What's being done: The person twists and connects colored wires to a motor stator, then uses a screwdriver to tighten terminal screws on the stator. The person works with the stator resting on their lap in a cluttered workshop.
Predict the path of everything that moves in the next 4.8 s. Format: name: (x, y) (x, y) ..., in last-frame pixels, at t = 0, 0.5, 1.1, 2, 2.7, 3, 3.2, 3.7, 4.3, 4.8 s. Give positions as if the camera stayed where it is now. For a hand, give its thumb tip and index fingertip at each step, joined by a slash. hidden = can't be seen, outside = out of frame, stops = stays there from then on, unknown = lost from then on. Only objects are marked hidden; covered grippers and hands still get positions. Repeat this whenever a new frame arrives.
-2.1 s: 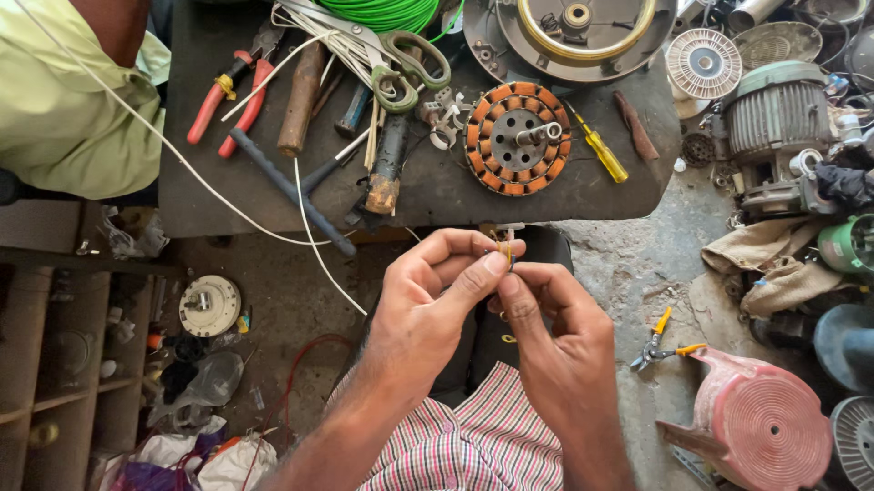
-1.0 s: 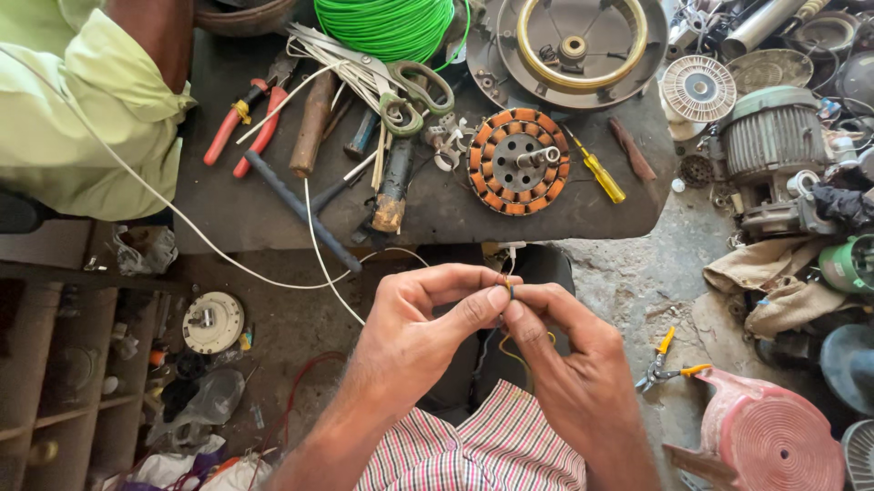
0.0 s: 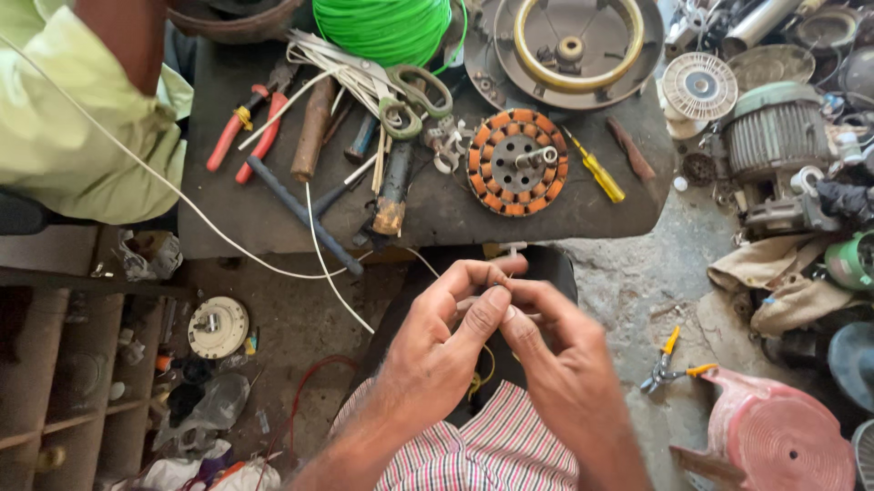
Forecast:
bundle of yellow and blue wires: (488, 357) (460, 304) (466, 283) (465, 312) (408, 334) (515, 306) (530, 338) (527, 295) (530, 279) (524, 326)
left hand: (497, 293)/(511, 290) (433, 245)/(426, 239) (436, 250)/(443, 245) (433, 246)/(449, 254) (392, 237)/(391, 223) (516, 272)/(535, 262) (515, 289)/(542, 276) (516, 286)/(527, 278) (521, 281)/(529, 274) (521, 281)/(530, 273)
right hand: (506, 318)/(496, 296) (473, 326)/(467, 335) (476, 318)/(464, 321) (480, 333)/(467, 353) (538, 383)/(529, 352) (515, 321)/(507, 289) (534, 314)/(511, 302) (530, 314)/(516, 303) (536, 303)/(532, 300) (533, 301)/(535, 292)

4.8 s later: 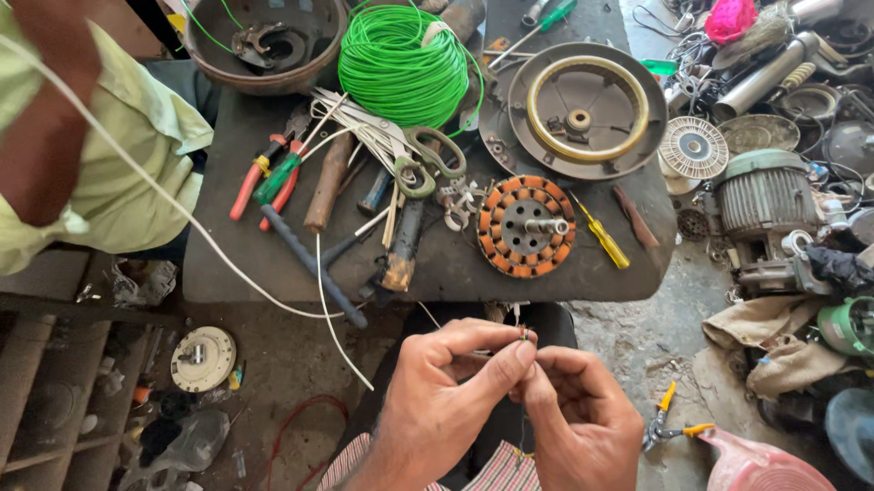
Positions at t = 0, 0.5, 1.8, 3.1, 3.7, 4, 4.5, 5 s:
bundle of yellow and blue wires: (523, 396) (517, 361) (518, 401) (515, 440) (508, 444) (530, 385) (523, 444) (527, 455)
left hand: (523, 354)/(531, 344) (509, 320)/(513, 293) (506, 361)/(507, 313) (519, 397)/(510, 320) (518, 394)/(506, 321) (524, 399)/(510, 325) (518, 461)/(529, 366) outside/(544, 405)
right hand: (531, 368)/(533, 358) (526, 358)/(527, 352) (524, 382)/(526, 373) (530, 410)/(522, 400) (533, 411)/(520, 398) (527, 408)/(521, 398) outside/(551, 422) outside/(548, 474)

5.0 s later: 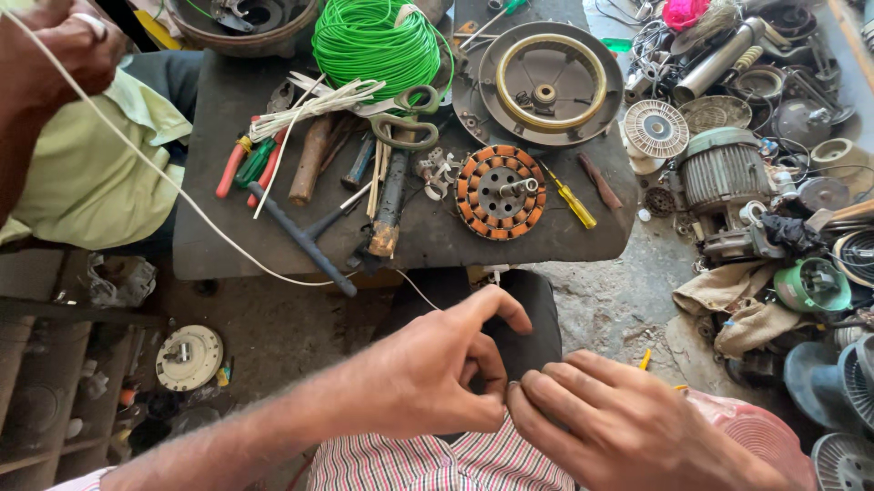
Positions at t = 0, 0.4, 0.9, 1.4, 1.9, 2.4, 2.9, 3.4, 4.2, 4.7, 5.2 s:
bundle of yellow and blue wires: (503, 377) (507, 387) (373, 346) (351, 347) (491, 359) (481, 373) (481, 374) (485, 377) (487, 351) (487, 351) (491, 361)
left hand: (497, 408)/(517, 333) (499, 404)/(500, 391) (485, 390)/(495, 368) (474, 375)/(484, 356) (472, 380)/(469, 375) (450, 386)/(469, 378) (452, 387)/(467, 379) (458, 394)/(469, 383) (457, 369)/(473, 354) (456, 369)/(472, 352) (464, 378)/(476, 366)
right hand: (553, 442)/(522, 392) (555, 432)/(530, 381) (525, 379)/(517, 375) (526, 379)/(519, 351) (505, 384)/(504, 343) (498, 393)/(498, 362) (493, 393)/(497, 364) (497, 399)/(500, 374) (502, 370)/(500, 348) (503, 376)/(516, 339) (505, 380)/(509, 351)

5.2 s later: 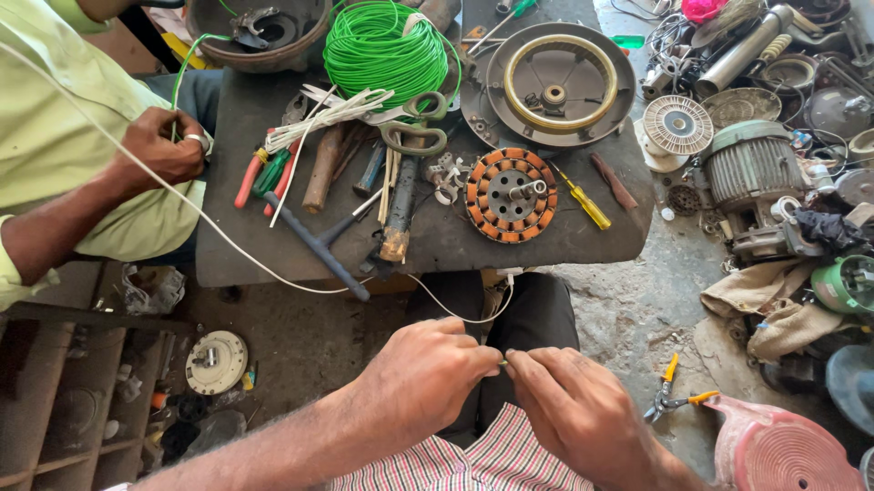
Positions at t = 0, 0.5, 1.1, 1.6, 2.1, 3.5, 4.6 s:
bundle of yellow and blue wires: (503, 363) (633, 423) (763, 413) (598, 408) (479, 405) (508, 386) (457, 360)
left hand: (476, 381)/(488, 368) (513, 320)/(536, 296) (530, 234)/(535, 221) (604, 342)/(615, 349) (550, 354)/(549, 378) (489, 379)/(486, 377) (490, 338)/(489, 325)
right hand: (517, 381)/(520, 353) (534, 374)/(538, 373) (512, 377)/(517, 386) (550, 336)/(551, 319) (566, 342)/(584, 317) (524, 382)/(527, 407) (530, 359)/(521, 361)

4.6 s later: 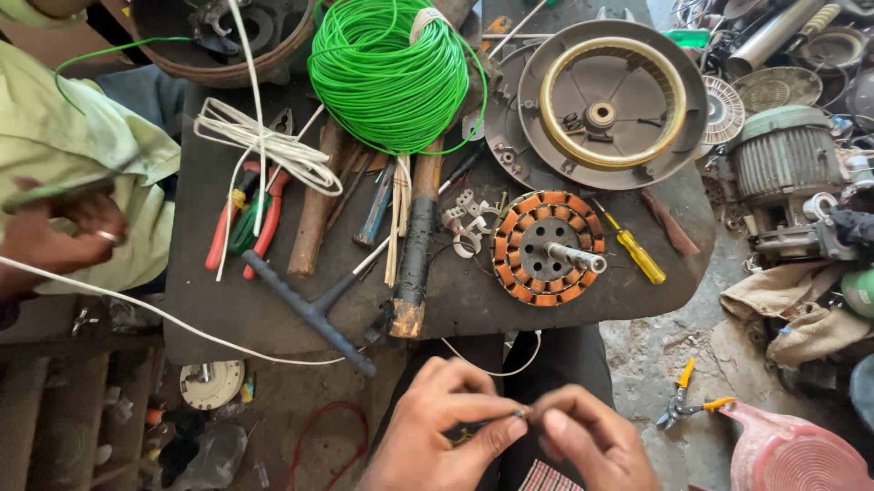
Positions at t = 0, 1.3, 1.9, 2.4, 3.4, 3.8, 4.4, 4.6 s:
bundle of yellow and blue wires: (471, 432) (438, 438) (547, 431) (622, 483) (787, 394) (743, 386) (667, 359) (689, 338)
left hand: (515, 433)/(513, 413) (364, 375)/(381, 366) (446, 448)/(453, 423) outside/(577, 465) (561, 310)/(532, 196) (569, 309)/(529, 199) stops
right hand: (553, 419)/(541, 415) (506, 490)/outside (672, 466)/(648, 457) outside/(559, 444) (659, 292)/(673, 277) (643, 287)/(643, 272) (602, 282)/(603, 259) (597, 280)/(605, 248)

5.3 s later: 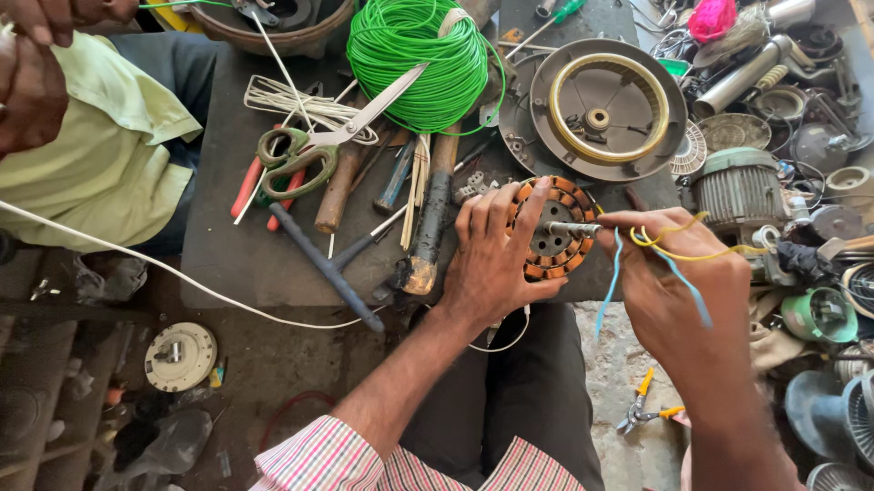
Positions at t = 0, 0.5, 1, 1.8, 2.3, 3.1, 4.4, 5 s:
bundle of yellow and blue wires: (649, 252) (672, 274) (665, 260) (710, 197) (708, 213) (708, 214) (611, 273) (589, 235)
round copper-wound motor stator: (550, 228) (553, 228) (550, 226) (562, 253) (564, 260) (575, 263) (633, 231) (654, 245)
yellow-handled screwdriver: (624, 240) (624, 240) (624, 240) (624, 240) (624, 240) (624, 240) (634, 241) (657, 249)
left hand: (560, 285)/(543, 183) (562, 283)/(545, 182) (562, 283)/(542, 181) (576, 320)/(537, 198) (579, 321)/(549, 212) (581, 323)/(556, 212) (587, 261)/(621, 228) (598, 213)/(616, 200)
right hand: (617, 240)/(612, 216) (586, 235)/(605, 213) (583, 229)/(603, 208) (617, 210)/(611, 209) (660, 212)/(663, 200) (626, 222)/(630, 209) (638, 260)/(643, 244) (669, 271)/(668, 265)

